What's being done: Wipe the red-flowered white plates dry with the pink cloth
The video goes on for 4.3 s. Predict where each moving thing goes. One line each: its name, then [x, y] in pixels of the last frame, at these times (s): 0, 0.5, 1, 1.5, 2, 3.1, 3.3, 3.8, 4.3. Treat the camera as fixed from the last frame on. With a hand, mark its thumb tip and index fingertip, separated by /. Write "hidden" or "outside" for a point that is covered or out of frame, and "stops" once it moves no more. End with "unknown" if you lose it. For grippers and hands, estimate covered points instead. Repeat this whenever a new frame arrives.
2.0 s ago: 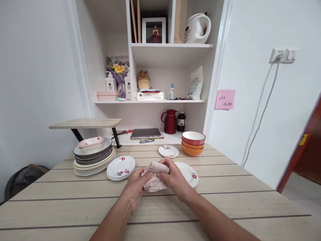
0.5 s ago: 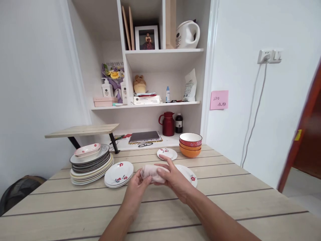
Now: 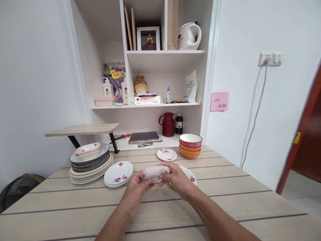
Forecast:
pink cloth: [155, 173] [157, 176] [155, 174] [154, 174] [153, 171] [163, 179] [157, 172] [165, 181] [157, 174]
red-flowered white plate: [183, 177] [183, 177] [181, 177] [173, 179] [158, 173] [156, 180] [154, 179] [158, 176] [161, 172]
left hand: [153, 177]/[153, 172] [157, 178]/[155, 176] [155, 174]/[153, 175] [153, 175]/[151, 175] [147, 178]/[150, 171] [158, 185]/[167, 178] [153, 179]/[160, 172] [158, 186]/[167, 180] [151, 183]/[159, 177]
right hand: [157, 177]/[157, 172] [162, 181]/[158, 175] [181, 168]/[186, 166] [174, 174]/[172, 167] [160, 169]/[158, 167] [164, 163]/[156, 168] [163, 164]/[156, 167] [167, 162]/[161, 165] [171, 161]/[166, 160]

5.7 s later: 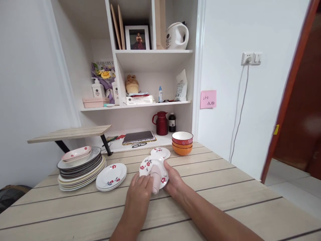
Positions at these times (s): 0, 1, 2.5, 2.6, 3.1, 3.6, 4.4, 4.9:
pink cloth: [155, 178] [152, 174] [156, 180] [152, 179] [147, 171] [156, 179] [141, 172] [145, 173]
red-flowered white plate: [153, 173] [152, 178] [150, 178] [150, 176] [146, 184] [148, 178] [147, 181] [146, 184]
left hand: [147, 184]/[154, 178] [142, 181]/[149, 173] [149, 189]/[157, 180] [146, 185]/[153, 178] [140, 180]/[146, 172] [147, 186]/[154, 178] [136, 180]/[140, 173] [139, 181]/[143, 173]
right hand: [162, 161]/[156, 162] [159, 163]/[151, 165] [158, 162]/[152, 165] [158, 162]/[152, 165] [153, 165]/[147, 170] [158, 161]/[151, 165] [156, 164]/[150, 166] [154, 166]/[148, 169]

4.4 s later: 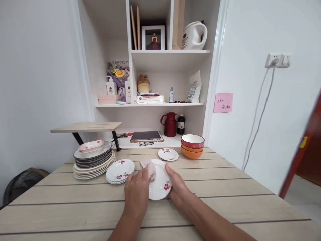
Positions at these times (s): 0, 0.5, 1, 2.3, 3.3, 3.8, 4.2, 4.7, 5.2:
pink cloth: [149, 170] [154, 171] [159, 174] [157, 169] [167, 182] [151, 169] [154, 171] [164, 176] [158, 171]
red-flowered white plate: [155, 179] [154, 182] [154, 181] [154, 182] [158, 174] [165, 167] [164, 170] [157, 178] [155, 181]
left hand: [145, 177]/[149, 171] [148, 178]/[152, 171] [152, 182]/[157, 174] [147, 177]/[153, 168] [160, 186]/[163, 183] [141, 176]/[144, 175] [146, 176]/[150, 174] [154, 183]/[164, 176] [153, 179]/[160, 172]
right hand: [165, 164]/[159, 165] [162, 165]/[156, 168] [163, 164]/[157, 168] [162, 165]/[155, 168] [169, 161]/[158, 166] [176, 157]/[167, 158] [173, 158]/[166, 159] [166, 162]/[157, 167] [164, 164]/[157, 168]

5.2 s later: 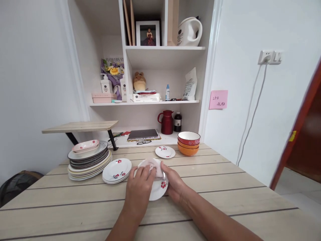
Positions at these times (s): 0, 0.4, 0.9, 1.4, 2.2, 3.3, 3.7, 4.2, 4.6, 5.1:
pink cloth: [154, 169] [159, 174] [161, 178] [156, 174] [160, 178] [148, 171] [161, 178] [153, 171] [161, 180] [151, 174]
red-flowered white plate: [151, 179] [155, 173] [158, 172] [157, 173] [152, 178] [151, 178] [157, 173] [153, 181] [157, 174] [156, 176]
left hand: [149, 177]/[156, 170] [153, 183]/[160, 177] [152, 184]/[160, 179] [148, 183]/[156, 177] [153, 183]/[164, 178] [143, 176]/[149, 172] [152, 184]/[163, 183] [145, 178]/[155, 173] [155, 185]/[164, 183] [142, 182]/[152, 176]
right hand: [160, 162]/[153, 166] [164, 160]/[157, 163] [167, 158]/[159, 161] [165, 160]/[158, 162] [161, 161]/[151, 168] [160, 161]/[152, 166] [165, 159]/[155, 165] [161, 161]/[152, 170] [165, 158]/[155, 166] [164, 159]/[156, 165]

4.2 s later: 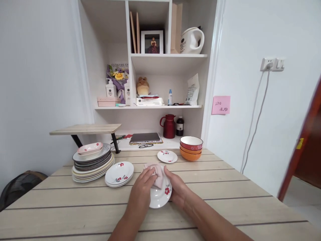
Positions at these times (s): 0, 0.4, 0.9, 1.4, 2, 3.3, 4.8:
pink cloth: [156, 175] [164, 185] [154, 178] [162, 175] [166, 186] [162, 181] [154, 174]
red-flowered white plate: [156, 186] [160, 179] [159, 181] [156, 182] [158, 180] [160, 177] [159, 183]
left hand: [148, 182]/[158, 178] [158, 189]/[167, 189] [145, 187]/[155, 180] [164, 190]/[164, 179] [163, 194]/[169, 191] [160, 190]/[164, 187] [154, 183]/[157, 175]
right hand: [164, 166]/[154, 174] [168, 163]/[158, 171] [167, 164]/[159, 170] [166, 164]/[155, 171] [168, 163]/[157, 172] [169, 160]/[158, 166] [166, 164]/[157, 170]

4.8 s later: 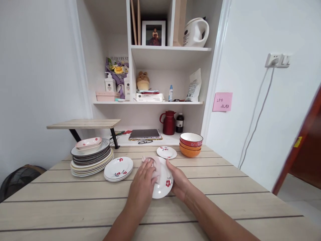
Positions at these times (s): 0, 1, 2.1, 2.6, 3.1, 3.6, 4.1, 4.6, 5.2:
pink cloth: [153, 169] [159, 176] [155, 176] [159, 171] [165, 174] [158, 176] [154, 175] [167, 183] [152, 174]
red-flowered white plate: [157, 177] [163, 169] [162, 173] [158, 176] [157, 174] [162, 172] [156, 180] [160, 174] [158, 180]
left hand: [153, 177]/[157, 170] [154, 182]/[163, 181] [153, 178]/[157, 176] [159, 182]/[161, 173] [167, 190]/[169, 177] [157, 179]/[159, 169] [154, 177]/[156, 165] [169, 196]/[177, 180] [150, 174]/[152, 162]
right hand: [165, 159]/[156, 165] [172, 154]/[161, 158] [170, 156]/[160, 160] [167, 157]/[157, 163] [167, 157]/[156, 164] [170, 155]/[159, 160] [164, 160]/[156, 167] [168, 157]/[158, 166] [165, 160]/[157, 164]

